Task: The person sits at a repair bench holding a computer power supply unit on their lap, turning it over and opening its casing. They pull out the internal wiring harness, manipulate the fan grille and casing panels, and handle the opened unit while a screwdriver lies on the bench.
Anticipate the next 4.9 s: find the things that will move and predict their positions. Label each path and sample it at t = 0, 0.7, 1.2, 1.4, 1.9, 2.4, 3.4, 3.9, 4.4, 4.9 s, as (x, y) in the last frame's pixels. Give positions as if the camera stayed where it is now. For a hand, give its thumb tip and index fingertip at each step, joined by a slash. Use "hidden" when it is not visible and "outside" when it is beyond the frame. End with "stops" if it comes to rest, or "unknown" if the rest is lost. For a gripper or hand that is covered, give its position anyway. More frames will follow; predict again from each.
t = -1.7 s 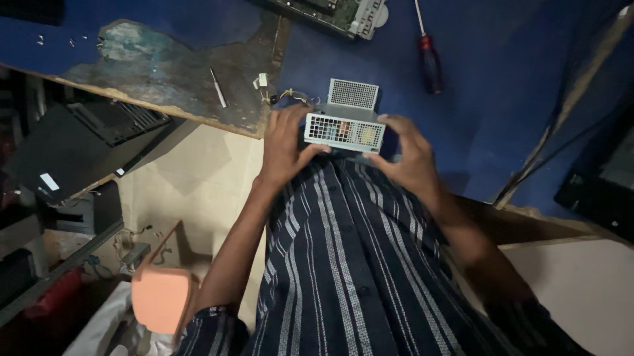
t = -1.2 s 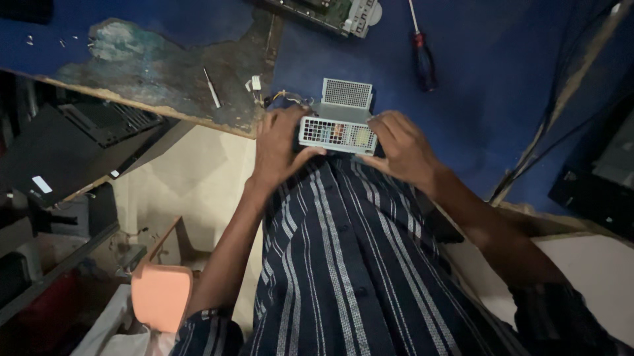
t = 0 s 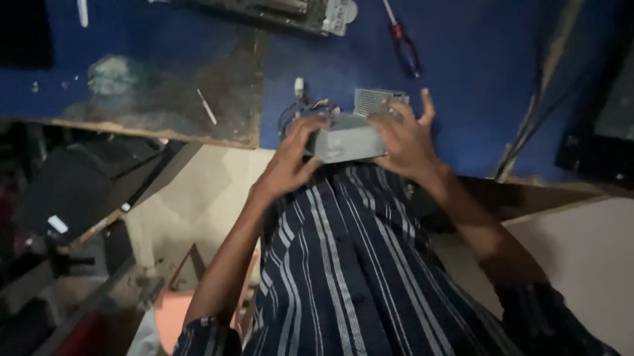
grey metal power supply unit with wires: (354, 132) (344, 142) (346, 144) (348, 144) (343, 144) (352, 153) (320, 129) (329, 135) (336, 133) (335, 133)
left hand: (321, 158)/(324, 123) (332, 169)/(324, 139) (330, 169)/(327, 140) (333, 159)/(342, 139) (355, 171)/(362, 120) (345, 188)/(355, 143) (296, 112)/(295, 94) (284, 111)/(281, 94) (324, 154)/(319, 111) (316, 155)/(319, 121)
right hand: (369, 157)/(369, 121) (357, 163)/(356, 137) (359, 179)/(378, 122) (371, 175)/(397, 112) (370, 176)/(379, 114) (373, 192)/(382, 134) (364, 182)/(392, 143) (341, 158)/(352, 122) stops

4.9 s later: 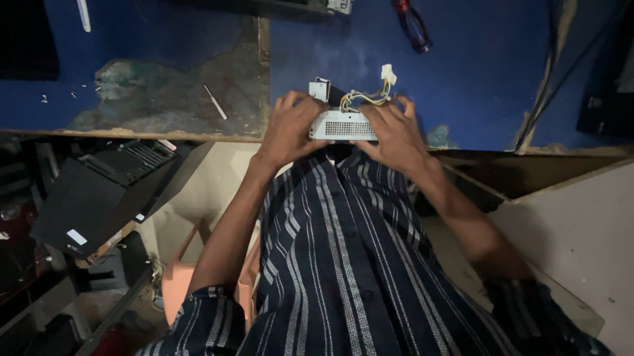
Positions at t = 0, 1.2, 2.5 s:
left hand: (328, 144)/(329, 108) (347, 150)/(329, 105) (319, 116)/(304, 77)
right hand: (356, 142)/(361, 107) (403, 115)/(404, 105) (365, 154)/(382, 122)

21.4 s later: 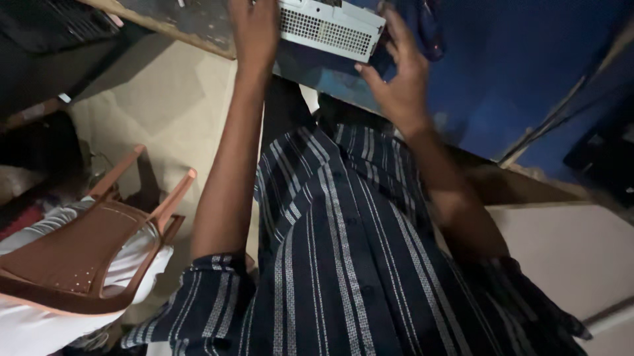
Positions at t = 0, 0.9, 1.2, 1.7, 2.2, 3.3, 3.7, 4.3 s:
grey metal power supply unit with wires: (327, 26) (303, 1) (365, 52) (347, 54) (350, 51) (348, 53) stops
left hand: outside (336, 45)/outside (325, 74)/(335, 24) (312, 76)/(317, 23) (308, 61)/(320, 20) (312, 55)/(320, 23) (309, 73)/(319, 19) (305, 76)/(314, 25)
right hand: (356, 63)/(388, 5) (348, 52)/outside (362, 93)/(385, 54) (357, 101)/(381, 66) (368, 91)/(402, 62) (352, 97)/(392, 62) (354, 95)/(392, 56) (349, 94)/(380, 57)

